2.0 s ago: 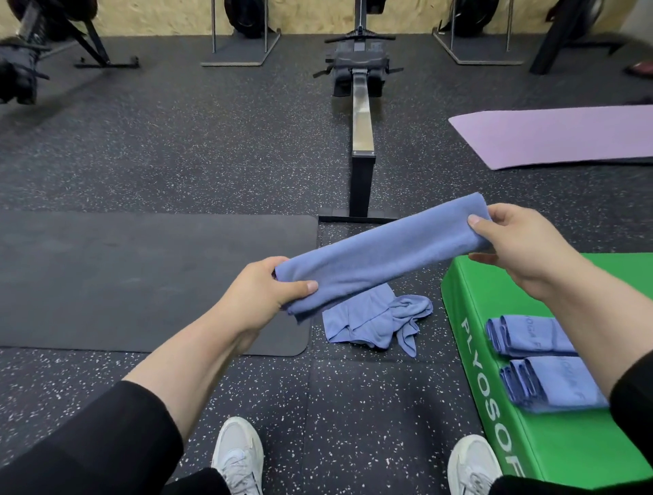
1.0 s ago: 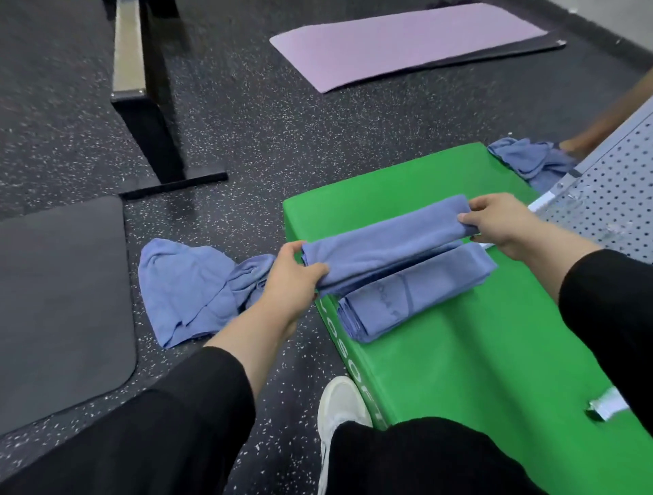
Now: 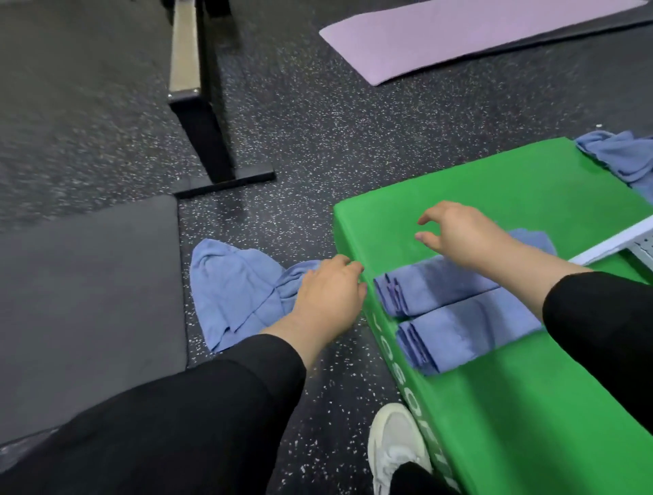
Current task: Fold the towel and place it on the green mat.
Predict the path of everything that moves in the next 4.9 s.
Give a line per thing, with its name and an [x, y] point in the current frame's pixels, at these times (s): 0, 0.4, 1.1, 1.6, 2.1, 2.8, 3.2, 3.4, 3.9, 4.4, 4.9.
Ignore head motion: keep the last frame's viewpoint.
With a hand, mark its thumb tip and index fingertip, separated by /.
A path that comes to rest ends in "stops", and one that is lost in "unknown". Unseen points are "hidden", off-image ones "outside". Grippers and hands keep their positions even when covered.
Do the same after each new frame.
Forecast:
blue microfiber towel: [240, 291] [240, 291] [221, 289] [183, 285] [95, 431] [38, 394] [34, 381] [10, 400] [10, 399] [45, 395] [58, 382]
left hand: [360, 281]/[356, 272] [191, 329]/[183, 336] [185, 328]/[188, 326] [119, 279]/[144, 269] outside outside outside outside outside outside outside
right hand: [417, 237]/[422, 223] [253, 282]/[253, 269] [252, 309]/[252, 309] [166, 223]/[158, 226] outside outside outside outside outside outside outside

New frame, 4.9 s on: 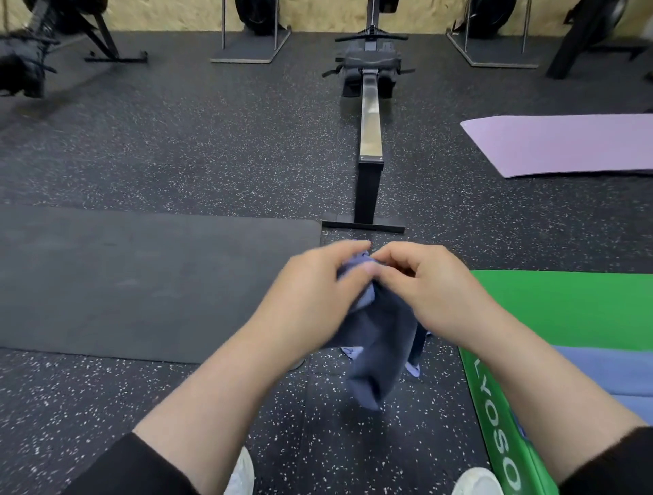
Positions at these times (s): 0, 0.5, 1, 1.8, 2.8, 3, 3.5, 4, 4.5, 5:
blue microfiber towel: [377, 329] [352, 316] [346, 325] [336, 311] [362, 326] [378, 322] [392, 340] [364, 346] [360, 336] [439, 340]
left hand: [370, 263]/[374, 247] [308, 227]/[311, 229] [312, 245]/[305, 257] [322, 257]/[315, 261] [372, 258]/[377, 270] [395, 291]/[411, 302] [381, 327]/[369, 319] [328, 322]/[316, 322] [263, 300]/[263, 317] [262, 304]/[269, 307]
right hand: [370, 270]/[366, 276] [381, 269]/[387, 281] [381, 281]/[388, 291] [388, 260]/[408, 284] [381, 271]/[355, 271] [388, 261]/[368, 274] [405, 276]/[381, 284] [450, 275]/[424, 282] [465, 279]/[440, 282] [470, 279]/[443, 280]

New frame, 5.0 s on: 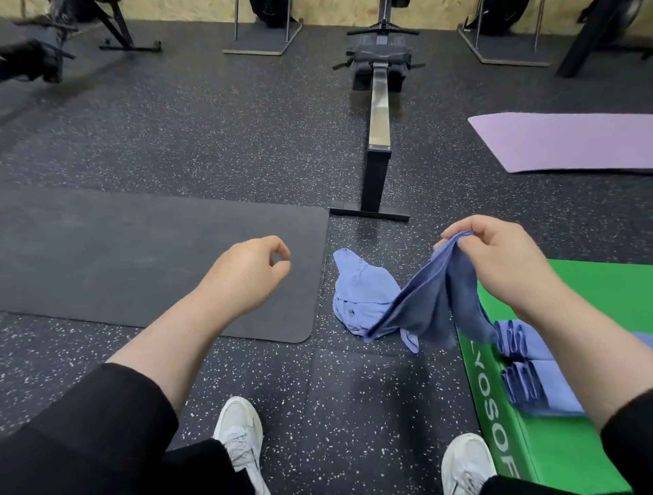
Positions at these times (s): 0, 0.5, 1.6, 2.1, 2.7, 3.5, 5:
blue microfiber towel: [437, 294] [405, 302] [413, 280] [382, 273] [370, 268] [361, 290] [364, 281]
left hand: [282, 260]/[288, 263] [396, 294]/[403, 271] [367, 315]/[351, 311] [290, 238]/[277, 243] [283, 205]/[287, 222] [348, 253]/[331, 264] [356, 234]/[359, 242]
right hand: [465, 242]/[442, 242] [443, 232]/[422, 232] [473, 201]/[455, 193] [482, 236]/[462, 230] [482, 232]/[470, 234] [362, 220]/[357, 228] [374, 235]/[375, 260]

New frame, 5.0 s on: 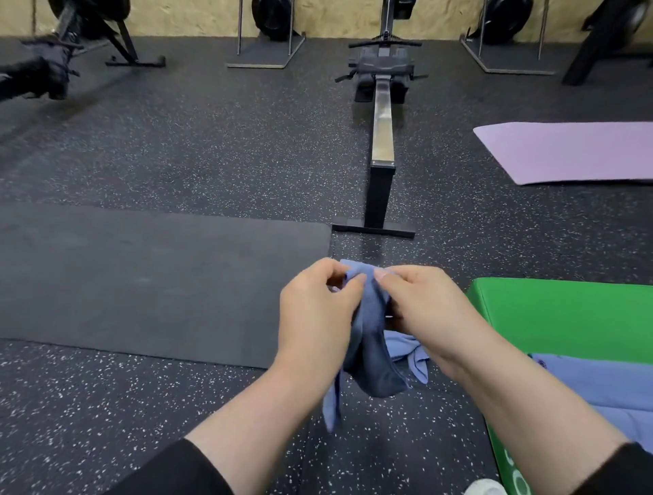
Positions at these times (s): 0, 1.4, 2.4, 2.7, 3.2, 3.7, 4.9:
blue microfiber towel: [367, 332] [377, 321] [367, 330] [354, 314] [377, 332] [355, 321] [360, 343]
left hand: [358, 277]/[361, 286] [349, 310]/[331, 311] [341, 275]/[328, 293] [344, 276]/[332, 289] [352, 285]/[333, 308] [329, 287]/[342, 280] [385, 343]/[373, 316]
right hand: [378, 276]/[379, 307] [411, 277]/[385, 277] [396, 276]/[389, 283] [374, 286]/[366, 292] [388, 282]/[380, 289] [374, 287]/[364, 290] [391, 264]/[398, 267]

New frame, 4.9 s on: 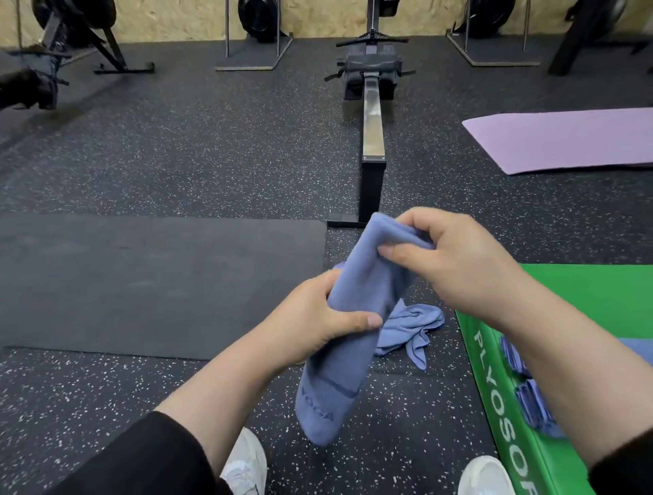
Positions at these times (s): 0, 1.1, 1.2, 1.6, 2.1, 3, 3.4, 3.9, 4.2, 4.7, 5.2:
blue microfiber towel: [355, 322] [358, 292] [347, 294] [335, 299] [326, 304] [333, 307] [324, 324] [337, 304] [342, 308] [340, 288] [352, 295]
left hand: [378, 321]/[366, 298] [381, 293]/[356, 225] [371, 272]/[351, 219] [352, 268]/[360, 237] [319, 251]/[330, 251] [314, 260]/[320, 249] [331, 267]/[312, 274] [329, 263]/[311, 284] [329, 268]/[311, 286] [329, 265]/[347, 270] [354, 280]/[353, 265]
right hand: [380, 246]/[387, 249] [364, 238]/[363, 247] [362, 239]/[356, 243] [356, 249]/[342, 255] [364, 246]/[367, 263] [375, 239]/[378, 251] [352, 271]/[371, 283] [353, 270]/[372, 278] [343, 272]/[361, 277] [358, 279]/[343, 280] [383, 256]/[358, 251]

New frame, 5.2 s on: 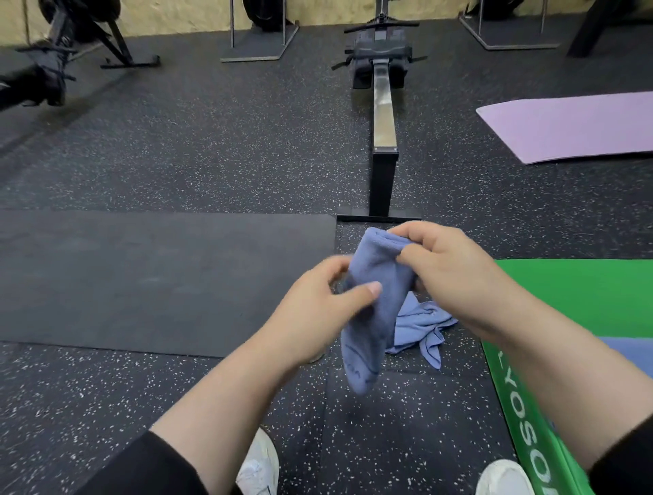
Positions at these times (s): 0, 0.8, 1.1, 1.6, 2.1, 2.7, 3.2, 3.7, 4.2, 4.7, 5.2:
blue microfiber towel: [372, 304] [398, 280] [391, 275] [456, 271] [609, 330] [596, 353] [589, 360] [621, 357] stops
blue microfiber towel: [413, 322] [413, 322] [413, 322] [413, 322] [413, 322] [413, 322] [413, 322] [413, 322] [413, 322] [375, 284] [414, 296]
left hand: [371, 283]/[369, 266] [347, 382]/[331, 374] [335, 353]/[332, 330] [403, 325]/[410, 318] [627, 370]/[615, 381] [596, 352]/[572, 336] [584, 351]/[590, 330] [409, 313]/[404, 306] [345, 324]/[343, 324] [349, 317]/[350, 316] [403, 276]/[395, 268]
right hand: [403, 257]/[375, 251] [487, 228]/[480, 229] [507, 244]/[501, 247] [636, 273]/[629, 275] outside outside outside [462, 307]/[457, 293] [404, 333]/[393, 324] [396, 305]/[395, 304] [405, 247]/[395, 247]

